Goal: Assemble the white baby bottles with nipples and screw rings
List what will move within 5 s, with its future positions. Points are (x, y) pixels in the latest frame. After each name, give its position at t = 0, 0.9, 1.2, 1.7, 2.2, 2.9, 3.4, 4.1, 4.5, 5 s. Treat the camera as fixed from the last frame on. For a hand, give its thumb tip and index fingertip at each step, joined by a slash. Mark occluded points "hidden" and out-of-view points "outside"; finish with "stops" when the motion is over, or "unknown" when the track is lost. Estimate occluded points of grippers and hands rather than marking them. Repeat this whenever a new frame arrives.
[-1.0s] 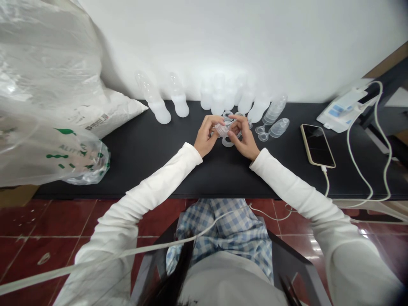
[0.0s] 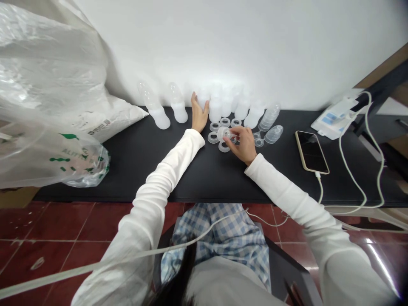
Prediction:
white baby bottle: (202, 100) (210, 131) (211, 136) (210, 133) (211, 133) (212, 134) (214, 134) (210, 130) (208, 128) (211, 131)
screw ring with nipple: (224, 134) (228, 127) (228, 131) (226, 133) (227, 132) (227, 134) (230, 134) (225, 125) (223, 123) (227, 126)
clear bottle cap: (276, 133) (276, 133) (276, 133) (276, 133) (276, 133) (276, 133) (276, 133) (277, 132) (289, 113) (234, 127)
left hand: (207, 101)/(197, 92) (214, 138)/(213, 120) (215, 143)/(215, 125) (213, 141)/(216, 126) (214, 142)/(215, 123) (214, 143)/(217, 124) (213, 140)/(219, 126) (214, 137)/(210, 118) (213, 136)/(208, 118) (215, 138)/(212, 119)
right hand: (222, 138)/(227, 133) (231, 130)/(227, 127) (232, 136)/(227, 136) (229, 138)/(227, 132) (226, 140)/(225, 125) (223, 142)/(225, 126) (224, 142)/(228, 127) (273, 116)/(284, 119) (295, 102)/(297, 105) (237, 127)/(233, 118)

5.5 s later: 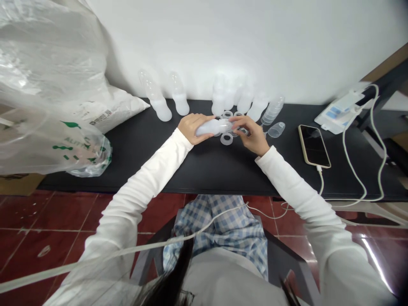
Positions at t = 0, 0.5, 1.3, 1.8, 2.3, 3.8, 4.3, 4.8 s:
white baby bottle: (208, 128) (205, 128) (212, 138) (218, 138) (218, 137) (214, 131) (210, 133) (211, 130)
screw ring with nipple: (224, 126) (221, 128) (229, 136) (234, 137) (233, 137) (231, 129) (226, 131) (228, 128)
clear bottle cap: (233, 126) (230, 128) (238, 135) (241, 137) (240, 137) (240, 128) stops
left hand: (215, 136)/(214, 117) (205, 117)/(211, 120) (221, 125)/(222, 133) (216, 134)/(226, 127) (214, 131)/(223, 127) (218, 142)/(217, 124) (214, 141)/(214, 123) (215, 140)/(215, 122)
right hand: (233, 130)/(231, 129) (228, 136)/(227, 127) (229, 136)/(227, 128) (237, 132)/(233, 129) (235, 133)/(232, 129) (230, 131)/(233, 123) (230, 135)/(229, 134) (228, 137)/(232, 122)

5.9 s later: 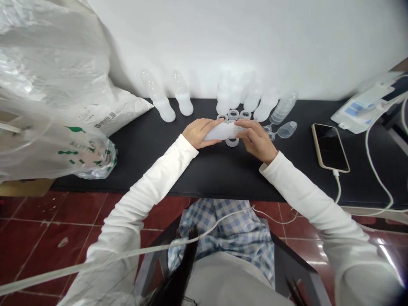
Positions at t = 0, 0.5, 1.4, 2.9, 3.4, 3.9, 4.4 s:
white baby bottle: (218, 132) (217, 131) (215, 135) (220, 128) (192, 111) (184, 106) (183, 107)
screw ring with nipple: (235, 130) (233, 132) (230, 136) (235, 128) (189, 98) (179, 92) (178, 91)
clear bottle cap: (243, 131) (244, 134) (239, 136) (244, 129) (186, 88) (175, 78) (174, 78)
left hand: (220, 142)/(221, 119) (215, 133)/(220, 123) (221, 147)/(225, 126) (222, 134)/(221, 117) (197, 113)/(183, 101) (191, 114)/(176, 102) (212, 131)/(218, 121)
right hand: (239, 135)/(233, 137) (234, 140)/(237, 126) (235, 142)/(231, 138) (244, 125)/(240, 120) (241, 130)/(238, 127) (239, 133)/(238, 130) (240, 132)/(241, 124)

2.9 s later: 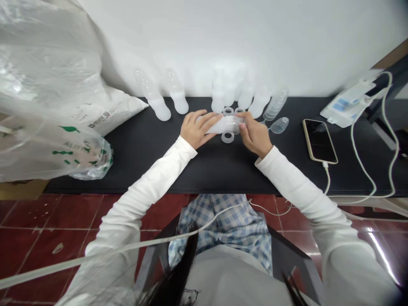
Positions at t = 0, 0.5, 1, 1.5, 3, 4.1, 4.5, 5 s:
white baby bottle: (215, 125) (187, 109) (179, 105) stops
screw ring with nipple: (230, 124) (184, 96) (174, 90) stops
clear bottle cap: (238, 125) (181, 86) (170, 77) stops
white screw ring: hidden (216, 128) (216, 128) (216, 128) (225, 127) (225, 128) (223, 128) (220, 127)
clear silicone nipple: hidden (236, 129) (236, 129) (238, 125) (227, 130) (225, 131) (223, 131) (221, 131)
left hand: (218, 131)/(217, 115) (193, 111)/(178, 100) (186, 113)/(172, 101) (208, 129)/(214, 119) (228, 131)/(221, 124) (224, 127)/(221, 126) stops
right hand: (239, 122)/(235, 117) (236, 127)/(233, 124) (235, 130)/(233, 128) (235, 129)/(236, 122) (225, 131)/(226, 121) (227, 127)/(224, 124) (223, 126)/(223, 127) (222, 130)/(221, 126)

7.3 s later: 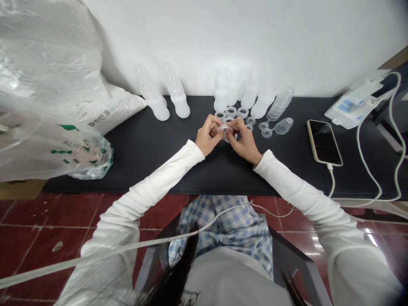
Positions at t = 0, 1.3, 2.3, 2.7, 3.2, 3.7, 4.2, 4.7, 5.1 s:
white screw ring: (224, 128) (224, 127) (229, 120) (249, 123) (245, 115) (239, 117) (233, 120) (230, 124) (234, 125)
clear silicone nipple: (225, 131) (226, 128) (236, 120) (255, 120) (253, 113) (247, 116) (240, 119) (238, 123) (241, 125)
white baby bottle: (221, 98) (221, 98) (221, 98) (221, 98) (216, 95) (219, 120) (216, 125) (211, 126) (216, 127)
left hand: (229, 130)/(220, 127) (228, 129)/(222, 123) (223, 122)/(220, 118) (226, 105)/(211, 88) (225, 97)/(210, 90) (219, 130)/(218, 111) (211, 115)/(210, 118) (204, 106)/(208, 120) (205, 114)/(209, 119)
right hand: (225, 131)/(224, 129) (232, 130)/(229, 120) (238, 124)/(238, 118) (261, 112)/(253, 122) (252, 112)/(251, 109) (246, 116)/(243, 108) (241, 123)/(238, 120) (237, 127)/(234, 122) (238, 126)/(236, 121)

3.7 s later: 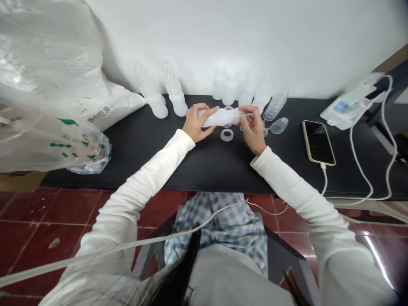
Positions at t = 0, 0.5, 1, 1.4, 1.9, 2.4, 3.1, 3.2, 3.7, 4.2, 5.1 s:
white screw ring: (235, 116) (229, 119) (227, 123) (230, 123) (228, 124) (238, 126) (236, 124) (238, 124) (240, 126) (238, 122) (232, 110)
clear silicone nipple: (243, 116) (236, 118) (234, 122) (237, 123) (234, 123) (243, 126) (243, 125) (245, 125) (245, 124) (244, 122) (240, 107)
white baby bottle: (215, 118) (211, 122) (207, 124) (211, 124) (209, 126) (216, 127) (214, 123) (216, 125) (220, 125) (218, 122) (215, 115)
left hand: (216, 128)/(215, 110) (208, 113)/(208, 117) (202, 104)/(206, 119) (201, 112)/(206, 118) (204, 110)/(207, 120) (217, 140)/(218, 118) (217, 134)/(214, 113) (218, 137)/(216, 115) (218, 131)/(224, 125) (220, 133)/(221, 113) (218, 125)/(213, 106)
right hand: (242, 115)/(240, 107) (236, 121)/(234, 119) (232, 126)/(231, 121) (233, 124)/(232, 120) (233, 126)/(229, 126) (244, 115)/(241, 132) (229, 135)/(232, 117) (232, 131)/(234, 121) (243, 114)/(236, 130) (235, 122)/(234, 116) (264, 102)/(262, 110)

